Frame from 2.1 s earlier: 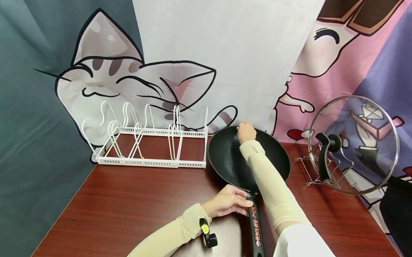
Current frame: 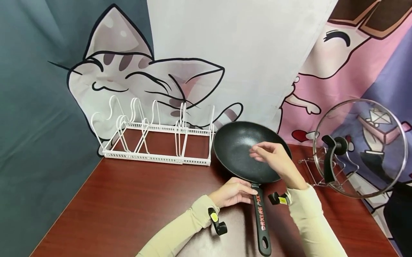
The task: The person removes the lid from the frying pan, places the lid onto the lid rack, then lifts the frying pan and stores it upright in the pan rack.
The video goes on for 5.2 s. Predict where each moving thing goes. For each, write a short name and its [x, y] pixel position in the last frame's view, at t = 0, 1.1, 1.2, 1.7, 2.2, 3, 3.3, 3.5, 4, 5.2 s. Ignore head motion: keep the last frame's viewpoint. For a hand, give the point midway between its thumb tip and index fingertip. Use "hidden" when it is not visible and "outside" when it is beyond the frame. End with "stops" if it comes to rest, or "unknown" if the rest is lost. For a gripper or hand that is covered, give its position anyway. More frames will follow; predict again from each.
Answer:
left hand: [254, 192] [257, 192] [258, 193] [267, 191] [268, 190] [270, 185] [269, 187] stops
right hand: [253, 149] [259, 206] [258, 206] [252, 211] [253, 206] [260, 210] stops

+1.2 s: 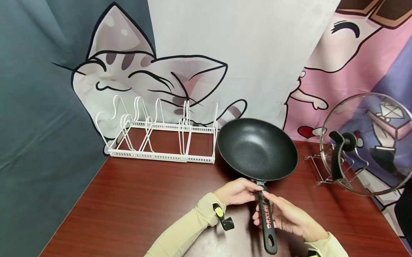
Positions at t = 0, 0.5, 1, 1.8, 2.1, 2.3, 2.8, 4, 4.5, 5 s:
left hand: [263, 191] [272, 189] [273, 188] [275, 184] stops

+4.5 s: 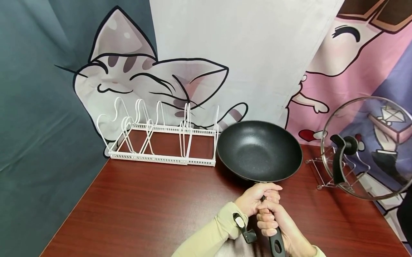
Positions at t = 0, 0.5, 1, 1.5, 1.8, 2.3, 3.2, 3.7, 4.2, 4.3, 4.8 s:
black frying pan: [259, 152] [263, 148] [264, 143] [267, 139] [266, 138] [265, 134] [264, 130] [261, 129] [257, 130] [255, 131] [262, 127]
left hand: [275, 190] [276, 189] [277, 187] [278, 184] [279, 181] [278, 183] [275, 180] [269, 182] stops
right hand: [266, 212] [266, 211] [264, 209] [264, 208] [262, 207] [260, 207] [258, 208] [252, 213] [250, 217] stops

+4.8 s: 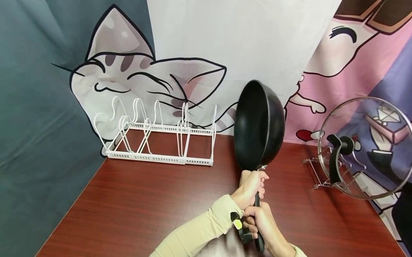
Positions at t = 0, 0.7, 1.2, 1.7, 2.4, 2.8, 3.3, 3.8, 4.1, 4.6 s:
black frying pan: [259, 127] [261, 119] [260, 115] [262, 102] [266, 83] [271, 72] [270, 67] [253, 67] [245, 67] [233, 68]
left hand: [266, 181] [266, 180] [265, 176] [264, 169] [267, 157] [270, 150] [267, 145] [252, 142] [245, 141] [234, 140]
right hand: [248, 219] [246, 217] [245, 215] [243, 209] [243, 200] [244, 194] [242, 190] [228, 188] [221, 188] [210, 188]

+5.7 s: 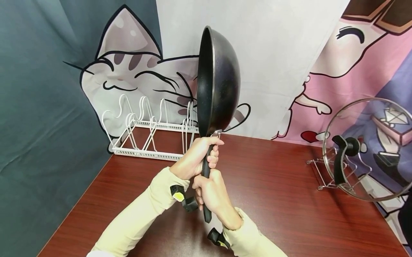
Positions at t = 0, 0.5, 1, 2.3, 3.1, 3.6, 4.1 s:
black frying pan: [218, 83] [210, 91] [208, 97] [206, 113] [207, 116] stops
left hand: [217, 146] [210, 148] [204, 150] [201, 161] [195, 162] [195, 162] unknown
right hand: [197, 190] [189, 190] [183, 188] [180, 194] [170, 190] [170, 190] unknown

